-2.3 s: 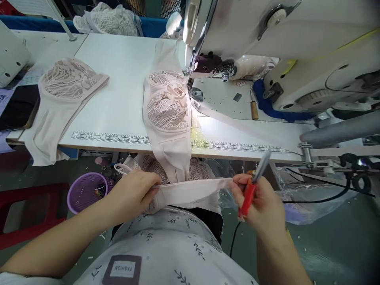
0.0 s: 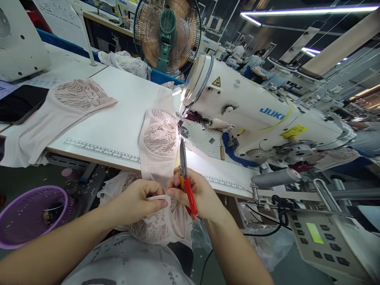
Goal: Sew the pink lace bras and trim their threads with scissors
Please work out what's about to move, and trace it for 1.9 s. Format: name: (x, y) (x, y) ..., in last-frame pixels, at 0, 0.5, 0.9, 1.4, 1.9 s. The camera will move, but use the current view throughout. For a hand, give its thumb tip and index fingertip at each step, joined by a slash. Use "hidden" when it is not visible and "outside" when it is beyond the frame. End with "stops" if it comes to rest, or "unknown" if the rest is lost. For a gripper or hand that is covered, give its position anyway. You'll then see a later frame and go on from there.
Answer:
red-handled scissors: (186, 182) (186, 182) (184, 197) (179, 214) (183, 208)
pink lace bra: (157, 224) (159, 222) (155, 218) (151, 218) (148, 219)
left hand: (167, 202)/(154, 205) (169, 200)/(159, 204) (168, 196)/(152, 202) (163, 198)/(151, 200) (161, 198)/(144, 200)
right hand: (166, 193)/(176, 188) (165, 193)/(175, 188) (175, 216)/(181, 204) (168, 232)/(186, 219) (170, 214)/(184, 219)

